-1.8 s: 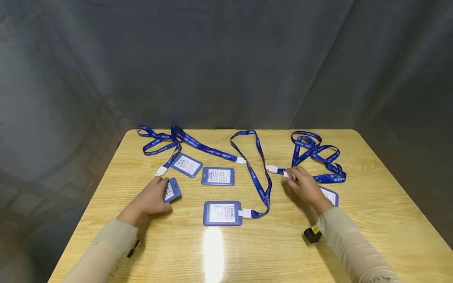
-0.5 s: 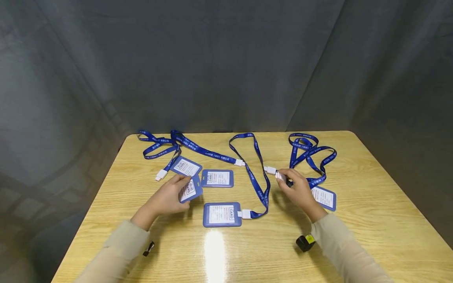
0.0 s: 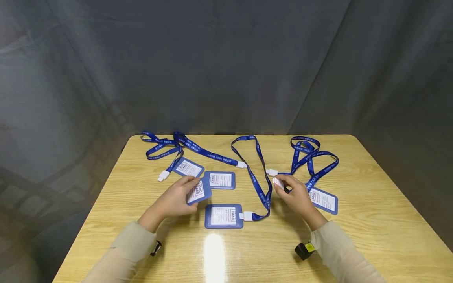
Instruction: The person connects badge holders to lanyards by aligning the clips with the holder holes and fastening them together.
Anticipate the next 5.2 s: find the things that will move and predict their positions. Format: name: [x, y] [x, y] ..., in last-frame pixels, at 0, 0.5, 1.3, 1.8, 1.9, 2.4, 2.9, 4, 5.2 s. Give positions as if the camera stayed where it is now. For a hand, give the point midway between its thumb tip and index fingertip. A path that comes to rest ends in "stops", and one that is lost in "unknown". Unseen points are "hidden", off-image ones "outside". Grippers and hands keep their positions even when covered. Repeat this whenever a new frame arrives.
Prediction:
blue badge holder: [196, 193] [197, 193] [204, 196] [206, 196] [206, 196] [211, 199] [213, 198] [217, 201] [220, 203]
blue lanyard with white clip: [314, 177] [312, 177] [307, 177] [306, 177] [306, 177] [305, 178] [305, 178] [302, 179] [300, 181]
left hand: [200, 194] [201, 196] [209, 199] [211, 200] [211, 201] [215, 202] [218, 203] [222, 205] [225, 209]
right hand: [279, 184] [277, 188] [270, 195] [268, 197] [267, 197] [265, 198] [265, 198] [261, 199] [256, 203]

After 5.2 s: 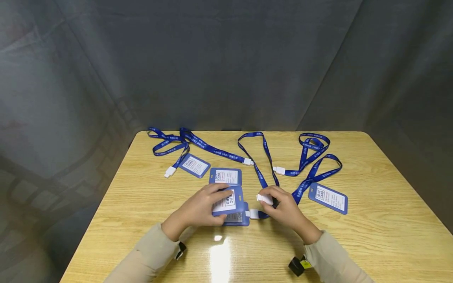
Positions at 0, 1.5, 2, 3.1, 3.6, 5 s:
blue badge holder: [226, 201] [230, 203] [231, 203] [232, 205] stops
left hand: [231, 207] [236, 208] [237, 208] [239, 210] [239, 210] [239, 216]
right hand: [263, 202] [260, 203] [258, 204] [256, 207] stops

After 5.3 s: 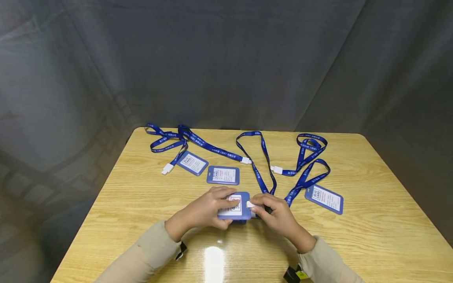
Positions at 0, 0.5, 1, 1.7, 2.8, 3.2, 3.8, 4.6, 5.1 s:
blue badge holder: [231, 206] [232, 207] [231, 210] [226, 208] [210, 200] [206, 199] [200, 197] [193, 197] [189, 198]
blue lanyard with white clip: [300, 184] [300, 185] [299, 186] [298, 186] [292, 191] [291, 192] [287, 190] [273, 188] [269, 187]
left hand: [238, 214] [239, 215] [238, 218] [233, 214] [216, 206] [211, 203] [205, 202] [198, 201] [194, 202]
right hand: [254, 209] [254, 210] [252, 214] [252, 213] [265, 207] [267, 203] [273, 199] [279, 200] [283, 198]

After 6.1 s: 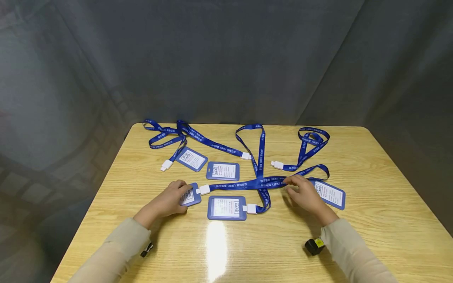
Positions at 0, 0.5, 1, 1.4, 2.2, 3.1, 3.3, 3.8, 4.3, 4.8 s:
left hand: [190, 198] [194, 194] [201, 185] [206, 180] [214, 176] [219, 174] [220, 174] [223, 173] [225, 173] [227, 173]
right hand: [289, 187] [288, 186] [289, 183] [291, 182] [290, 179] [288, 175] stops

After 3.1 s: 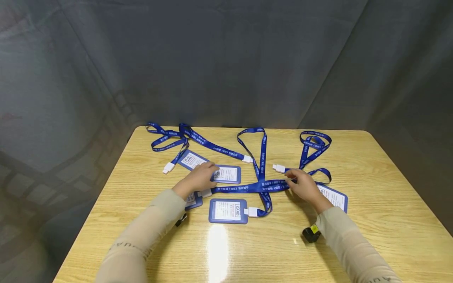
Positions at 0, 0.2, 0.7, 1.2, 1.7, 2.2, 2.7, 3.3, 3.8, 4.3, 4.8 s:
left hand: [220, 177] [222, 177] [224, 176] [226, 176] [228, 176] [229, 176] [230, 176] [227, 181] [233, 180] [236, 182] [237, 182]
right hand: [290, 179] [289, 178] [289, 178] [289, 177] [289, 176] [288, 173] [288, 171] [284, 171] [283, 171] [280, 172] [284, 170]

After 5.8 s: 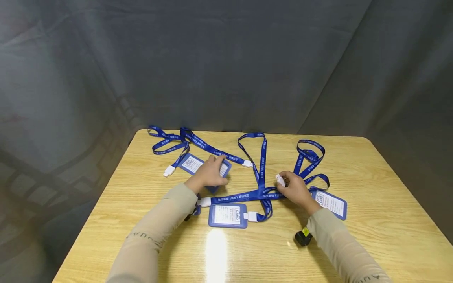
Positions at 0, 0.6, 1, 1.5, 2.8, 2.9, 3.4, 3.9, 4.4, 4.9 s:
blue badge holder: [219, 173] [218, 173] [221, 172] [222, 172] [226, 173] [226, 174] [229, 174] [232, 175] stops
blue lanyard with white clip: [304, 156] [303, 158] [302, 160] [299, 162] [293, 168] [293, 168] [291, 169] [289, 170] stops
left hand: [228, 169] [224, 162] [222, 160] [221, 160] [222, 165] [222, 165] [224, 167] [226, 169] stops
right hand: [282, 182] [279, 185] [278, 186] [273, 185] [264, 188] [264, 189] [263, 190] [260, 191] stops

